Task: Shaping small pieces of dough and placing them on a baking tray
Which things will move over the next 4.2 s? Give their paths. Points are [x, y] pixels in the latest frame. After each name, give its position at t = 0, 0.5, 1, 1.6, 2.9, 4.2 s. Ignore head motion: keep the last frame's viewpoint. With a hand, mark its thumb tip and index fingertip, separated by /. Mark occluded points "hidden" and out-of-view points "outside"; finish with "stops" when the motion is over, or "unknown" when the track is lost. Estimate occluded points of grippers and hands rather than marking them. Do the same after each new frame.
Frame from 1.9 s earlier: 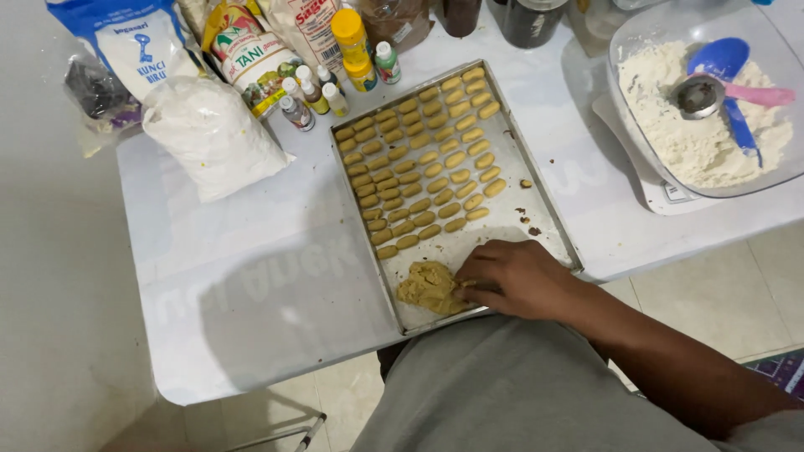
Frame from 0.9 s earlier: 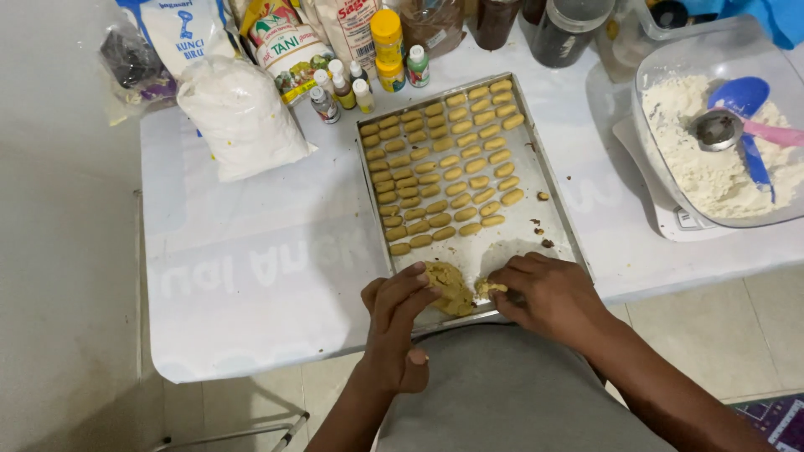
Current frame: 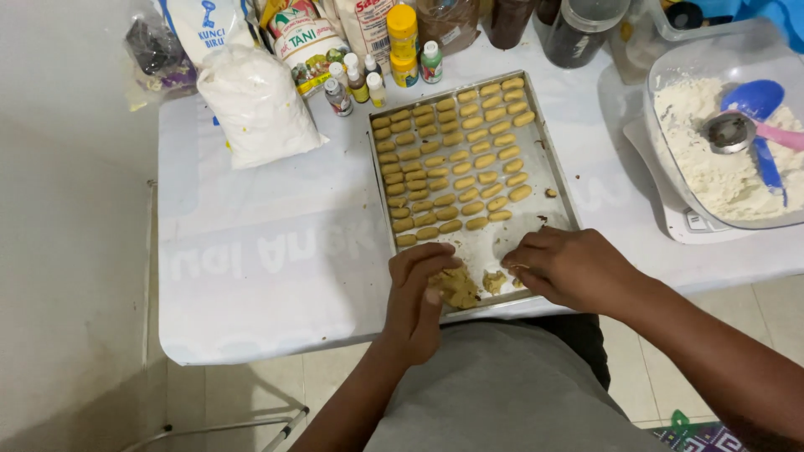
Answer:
small yellow dough piece: [516, 271] hidden hidden hidden [450, 258] [432, 246]
left hand: [432, 285]/[461, 266] [407, 211]/[448, 211] [405, 212]/[440, 257] [377, 228]/[403, 277] [447, 234]/[465, 219] [410, 207]/[446, 211]
right hand: [515, 272]/[518, 274] [438, 297]/[430, 256] [500, 263]/[486, 230] [514, 283]/[515, 268] [506, 248]/[488, 226] [549, 222]/[545, 207]

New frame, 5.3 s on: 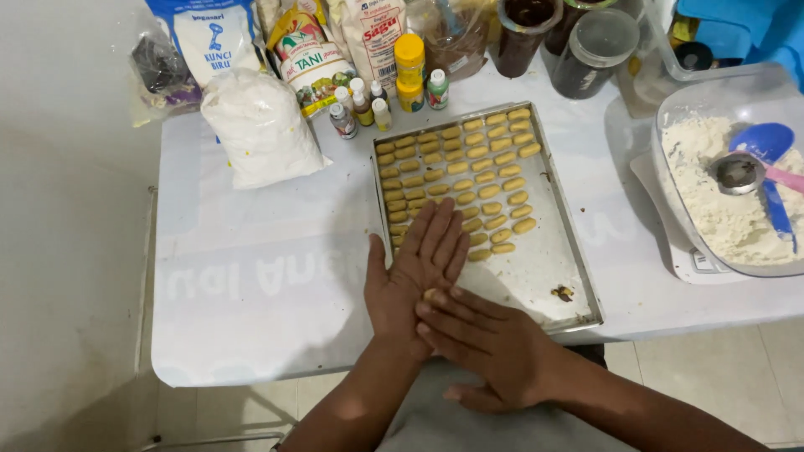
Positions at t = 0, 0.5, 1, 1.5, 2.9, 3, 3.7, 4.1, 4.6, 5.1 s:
small yellow dough piece: [430, 295] hidden hidden hidden [537, 166] stops
small yellow dough piece: [495, 317] [495, 317] [495, 317] [495, 317] [495, 317] [495, 317] [495, 317] [495, 317] [494, 319] [504, 281]
left hand: [379, 236]/[437, 206] [399, 237]/[467, 208] [382, 249]/[447, 204] [374, 239]/[439, 198] [293, 292]/[352, 232] [290, 298]/[351, 240] [305, 291]/[366, 245] [311, 305]/[365, 266] [317, 309]/[369, 275] [498, 313]/[486, 272]
right hand: [441, 389]/[422, 321] [445, 371]/[425, 300] [460, 354]/[443, 289] [459, 321]/[444, 269] [543, 169]/[544, 161] [539, 167]/[540, 159] [537, 176]/[536, 165] [499, 313]/[492, 305] [497, 323]/[496, 316] [514, 283]/[502, 266]

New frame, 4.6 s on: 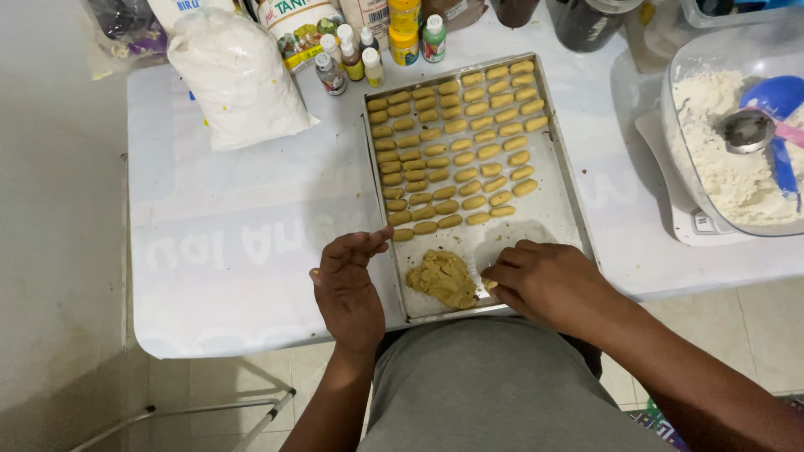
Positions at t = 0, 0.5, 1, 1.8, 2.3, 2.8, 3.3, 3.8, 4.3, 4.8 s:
small yellow dough piece: [490, 284] [505, 244] [525, 253] [491, 254] hidden hidden hidden hidden hidden [445, 250]
left hand: [307, 275]/[362, 239] [498, 276]/[487, 234] [517, 266]/[522, 251] [444, 215]/[488, 194] [368, 193]/[430, 153] [377, 192]/[449, 154] [340, 198]/[407, 142] [363, 202]/[440, 152] [368, 200]/[435, 156] [388, 192]/[464, 163]
right hand: [493, 287]/[492, 280] [513, 246]/[501, 229] [513, 262]/[518, 249] [485, 262]/[482, 244] [441, 316]/[415, 260] [441, 283]/[424, 230] [441, 335]/[415, 275] [447, 296]/[432, 236] [437, 297]/[426, 235] [454, 262]/[446, 229]

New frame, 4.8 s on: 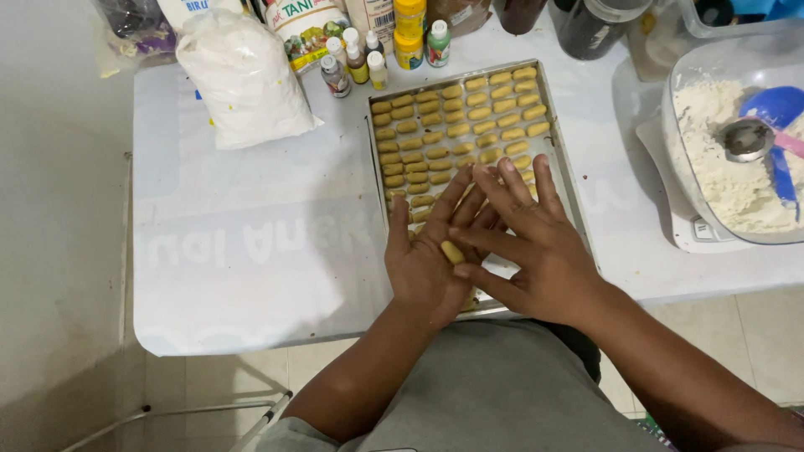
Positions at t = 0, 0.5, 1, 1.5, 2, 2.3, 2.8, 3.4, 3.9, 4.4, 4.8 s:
small yellow dough piece: [452, 252] [511, 190] [547, 179] [532, 211] stops
left hand: [396, 194]/[472, 167] [355, 222]/[401, 170] [306, 252]/[349, 198] [316, 252]/[362, 204] [324, 266]/[366, 221] [361, 253]/[373, 226] [404, 256]/[395, 236] [456, 274]/[460, 265] [451, 268]/[459, 262] stops
right hand: [460, 265]/[453, 232] [518, 206]/[516, 187] [561, 184]/[561, 170] [544, 222]/[535, 203] [539, 250]/[535, 229] [528, 287]/[518, 268] [490, 289]/[479, 267] [474, 294]/[478, 281] [483, 286]/[476, 268] [476, 280]/[477, 267] [507, 269]/[492, 262]

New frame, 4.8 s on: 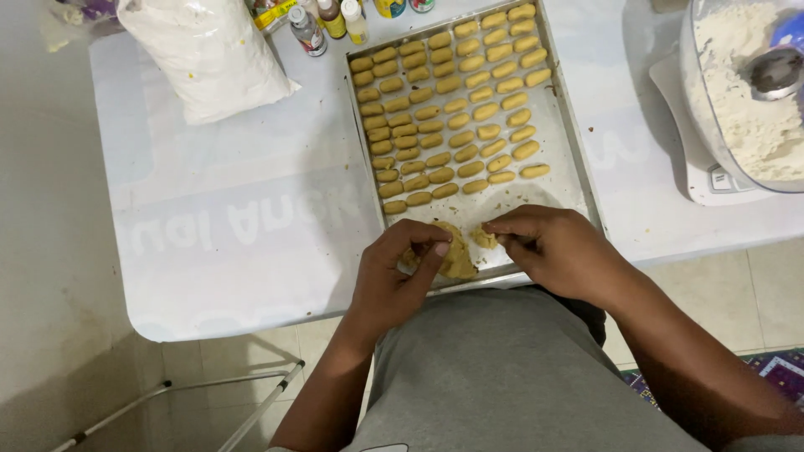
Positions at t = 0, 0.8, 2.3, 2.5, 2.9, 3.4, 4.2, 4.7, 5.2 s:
small yellow dough piece: [485, 236] [481, 243] [434, 193] [482, 214] [469, 212] [449, 210] hidden hidden hidden
left hand: [441, 242]/[449, 234] [447, 237]/[453, 231] [441, 191]/[435, 156] [470, 187]/[480, 152] [430, 170]/[488, 135] [380, 166]/[447, 133] [414, 180]/[481, 154] [412, 184]/[477, 153] [396, 184]/[463, 150]
right hand: [506, 237]/[490, 230] [487, 248]/[488, 243] [508, 228]/[523, 236] [491, 226]/[490, 174] [471, 268]/[462, 200] [461, 256]/[448, 201] [477, 261]/[454, 222] [468, 308]/[449, 245] [469, 285]/[446, 229]

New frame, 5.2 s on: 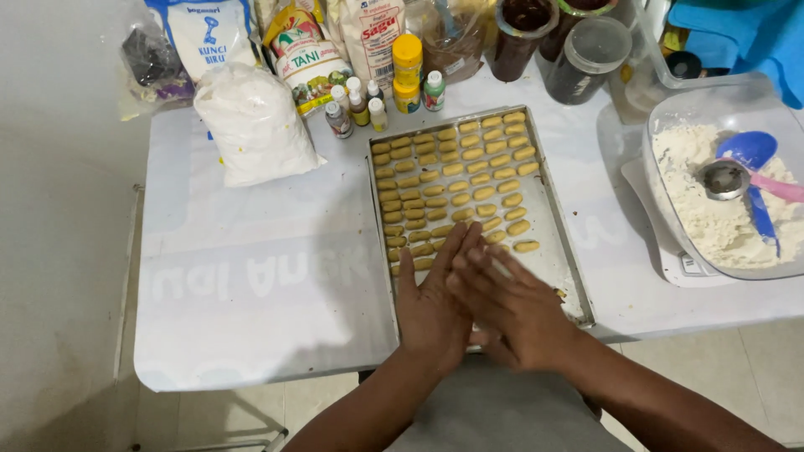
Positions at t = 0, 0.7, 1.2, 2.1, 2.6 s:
small yellow dough piece: hidden [458, 266] [470, 274] [541, 217] [533, 218]
left hand: [404, 249]/[463, 224] [390, 239]/[458, 209] [398, 251]/[455, 208] [332, 259]/[392, 224] [322, 264]/[366, 231]
right hand: [466, 344]/[447, 291] [478, 298]/[478, 241] [468, 281]/[470, 261] [550, 217]/[546, 207] [547, 223]/[538, 202]

